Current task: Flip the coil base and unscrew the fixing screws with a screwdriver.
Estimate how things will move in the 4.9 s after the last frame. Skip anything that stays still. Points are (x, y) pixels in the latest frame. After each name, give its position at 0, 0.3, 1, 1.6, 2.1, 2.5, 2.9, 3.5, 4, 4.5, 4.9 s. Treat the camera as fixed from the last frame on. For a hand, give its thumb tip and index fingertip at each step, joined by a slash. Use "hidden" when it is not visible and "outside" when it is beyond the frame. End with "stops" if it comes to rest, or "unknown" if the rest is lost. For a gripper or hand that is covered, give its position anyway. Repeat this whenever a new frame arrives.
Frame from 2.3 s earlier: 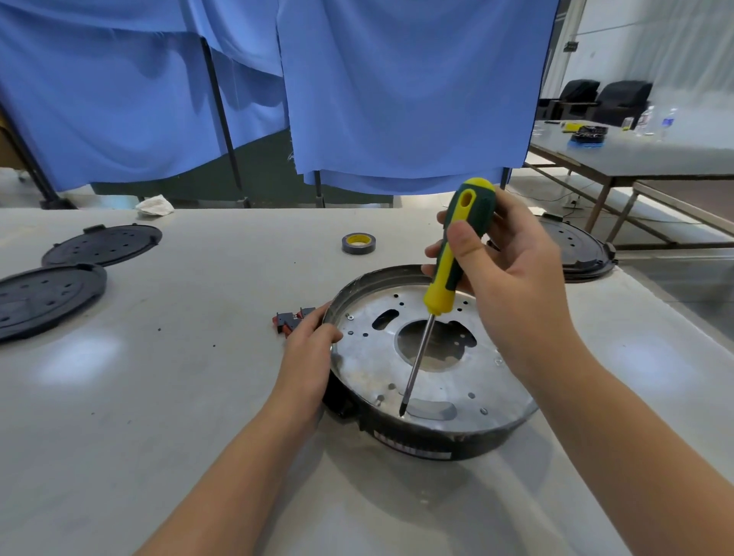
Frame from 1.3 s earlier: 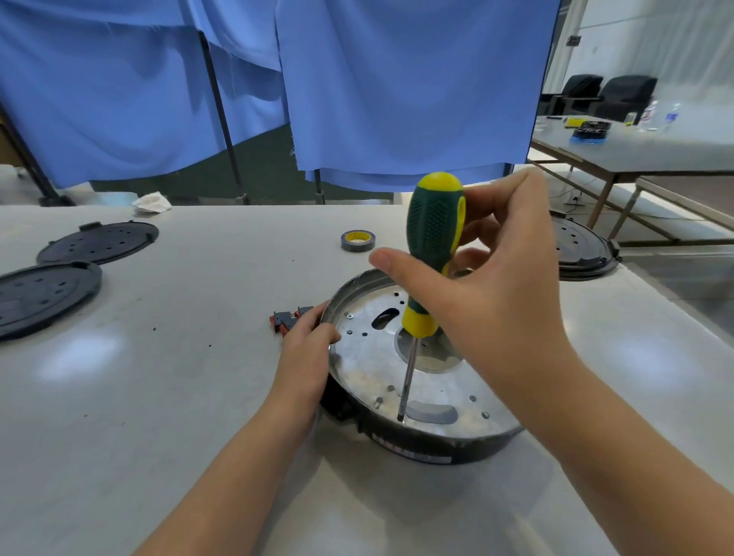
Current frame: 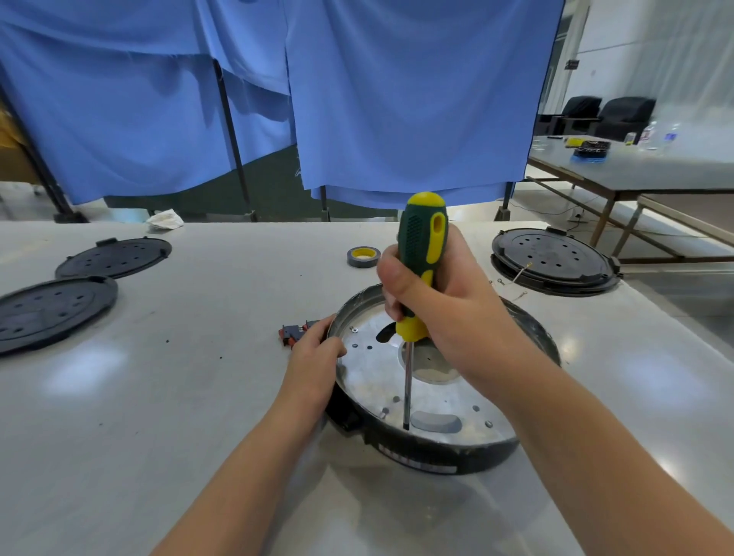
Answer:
left hand: (341, 355)/(362, 319) (341, 354)/(360, 319) (340, 354)/(363, 323) (421, 368)/(443, 362) (429, 381)/(434, 379) (423, 374)/(434, 372) (435, 383)/(423, 368) (439, 384)/(421, 373) (436, 384)/(424, 373) (433, 385)/(422, 374) (427, 382)/(430, 375)
right hand: (374, 263)/(389, 257) (369, 296)/(374, 255) (403, 293)/(373, 261) (426, 268)/(394, 241) (395, 333)/(423, 304) (430, 299)/(385, 295) (392, 346)/(399, 311) (399, 334)/(398, 296) (399, 332)/(393, 300) (405, 328)/(390, 303) (419, 314)/(389, 292)

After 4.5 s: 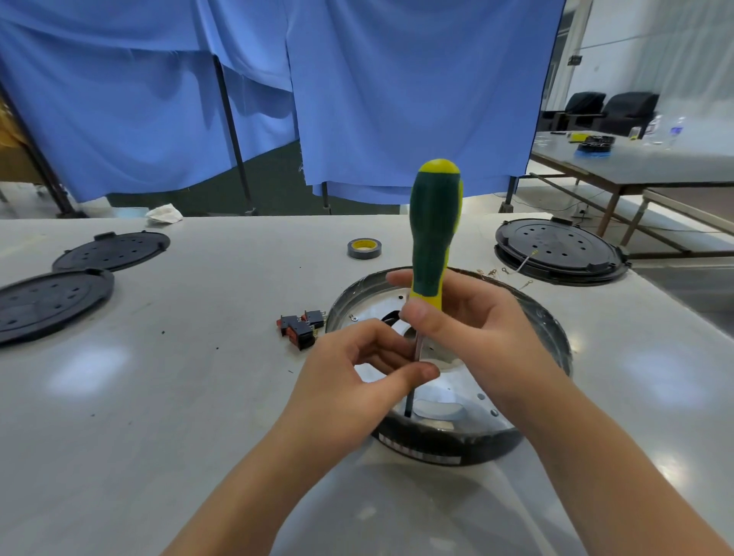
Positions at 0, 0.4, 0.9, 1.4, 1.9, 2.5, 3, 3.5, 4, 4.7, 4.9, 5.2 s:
green and yellow screwdriver: (427, 290) (419, 290) (433, 289) (415, 288) (420, 287) (419, 288) (431, 287) (426, 287) (424, 287) (340, 270) (353, 278) (348, 280)
left hand: (435, 370)/(423, 359) (429, 368)/(432, 359) (434, 367)/(427, 355) (435, 369)/(418, 357) (434, 366)/(418, 356) (428, 359)/(424, 350) (435, 367)/(427, 354) (431, 368)/(421, 356) (422, 367)/(426, 355) (380, 328)/(379, 324) (384, 335)/(385, 334) (382, 333)/(382, 329)
right hand: (406, 308)/(390, 283) (420, 294)/(388, 272) (412, 300)/(389, 277) (422, 294)/(393, 289) (404, 303)/(391, 285) (412, 307)/(405, 275) (391, 325)/(383, 281) (390, 325)/(401, 267) (403, 321)/(393, 257) (400, 413)/(396, 402) (418, 415)/(398, 418) (411, 416)/(396, 417)

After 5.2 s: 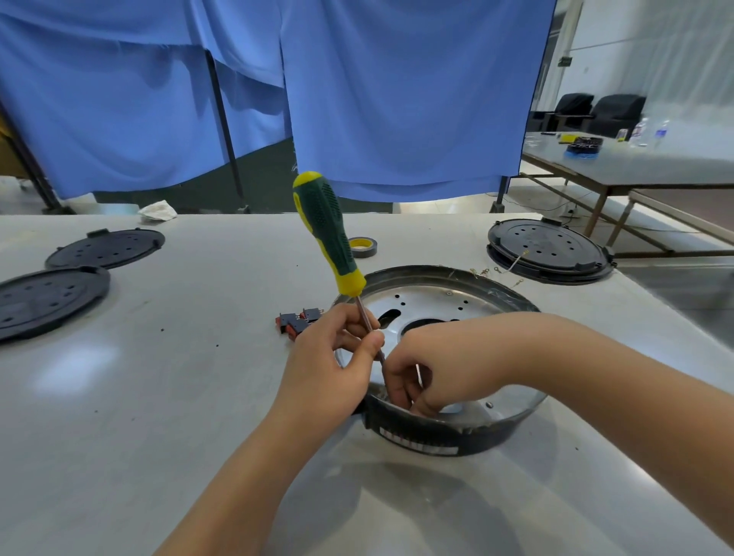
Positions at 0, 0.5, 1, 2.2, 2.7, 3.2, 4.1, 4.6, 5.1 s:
green and yellow screwdriver: (349, 279) (345, 278) (348, 280) (346, 270) (385, 258) (525, 267) (539, 267) (544, 270) (531, 269)
long silver screw: hidden hidden (460, 334) (561, 354) stops
left hand: (381, 330)/(382, 326) (377, 329)/(377, 325) (379, 332)/(381, 325) (368, 323)/(375, 314) (404, 314)/(411, 306) (529, 330)/(533, 320) (536, 328)/(537, 325) (533, 332)/(540, 328) (528, 333)/(535, 328)
right hand: (410, 409)/(396, 409) (395, 405)/(400, 408) (435, 314)/(433, 317) (520, 292)/(513, 290) (512, 296)/(501, 284) (522, 252)/(501, 236) (534, 256)/(521, 234) (528, 271)/(521, 256) (528, 274)/(529, 264)

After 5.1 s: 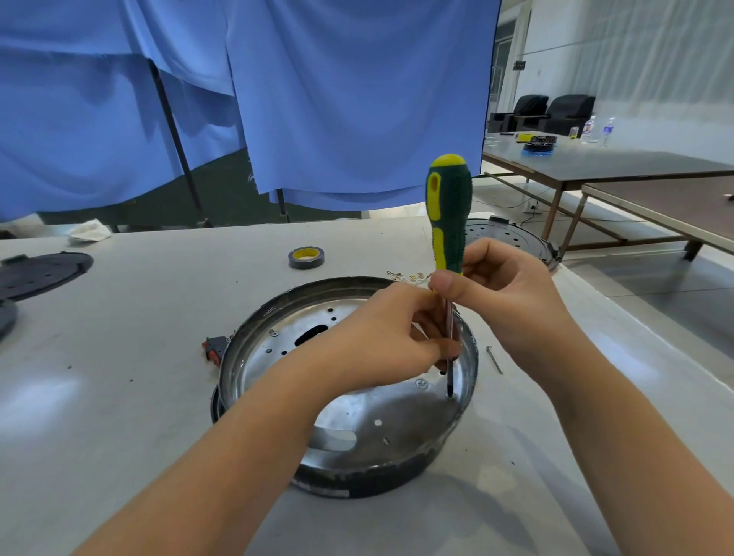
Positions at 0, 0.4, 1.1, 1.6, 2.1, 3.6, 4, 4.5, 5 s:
green and yellow screwdriver: (448, 275) (454, 276) (450, 276) (457, 275) (472, 277) (454, 275) (469, 275) (458, 274) (458, 275)
left hand: (454, 343)/(460, 337) (460, 343)/(468, 338) (465, 340)/(454, 342) (472, 344)/(464, 340) (478, 351)/(466, 350) (486, 344)/(462, 342) (468, 349)/(469, 343) (476, 347)/(458, 341) (476, 347)/(456, 338)
right hand: (437, 282)/(445, 270) (461, 267)/(423, 273) (460, 265)/(426, 273) (461, 274)/(434, 267) (486, 263)/(445, 255) (452, 283)/(436, 262) (474, 257)/(436, 269) (453, 280)/(444, 261) (447, 292)/(428, 262)

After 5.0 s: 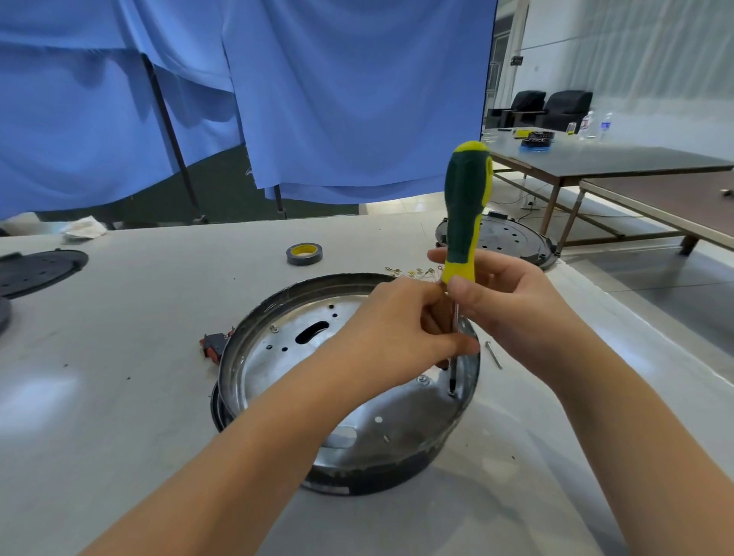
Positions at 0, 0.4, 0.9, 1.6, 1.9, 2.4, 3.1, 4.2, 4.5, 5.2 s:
left hand: (476, 341)/(457, 333) (468, 343)/(463, 340) (464, 340)/(471, 335) (466, 341)/(463, 332) (469, 332)/(469, 324) (473, 334)/(473, 325) (465, 330)/(464, 325) (462, 328)/(469, 326) (475, 326)/(469, 316) (464, 329)/(468, 323)
right hand: (448, 286)/(428, 257) (467, 261)/(427, 264) (466, 262)/(434, 260) (468, 255)/(433, 247) (461, 272)/(443, 243) (460, 269)/(438, 250) (459, 269)/(430, 241) (468, 257)/(436, 246) (454, 274)/(437, 246) (469, 264)/(435, 242)

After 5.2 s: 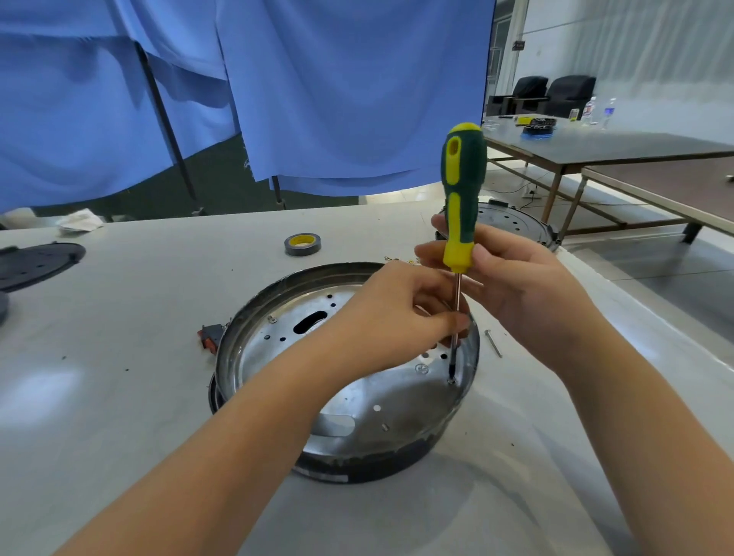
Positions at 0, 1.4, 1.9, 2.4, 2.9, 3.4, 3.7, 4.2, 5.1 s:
green and yellow screwdriver: (459, 252) (304, 228) (317, 240) (316, 241) (334, 231) (338, 233) (340, 215) (324, 230) (323, 230)
round metal coil base with black rim: (345, 369) (345, 369) (345, 369) (345, 369) (345, 369) (345, 369) (348, 367) (368, 377) (369, 378)
long silver screw: (452, 381) (468, 283) (490, 333) (482, 349) hidden hidden hidden hidden hidden
left hand: (464, 317)/(467, 311) (349, 268)/(350, 265) (357, 287)/(359, 284) (354, 289)/(358, 284) (359, 282)/(362, 276) (280, 251)/(286, 246) (260, 297)/(288, 297) (284, 295)/(309, 292) (287, 296)/(307, 290)
right hand: (469, 250)/(434, 228) (459, 269)/(448, 253) (477, 315)/(474, 315) (458, 275)/(447, 277) (317, 201)/(322, 186) (314, 212)/(325, 204) (321, 201)/(336, 189) (310, 221)/(318, 206) (308, 220)/(320, 200)

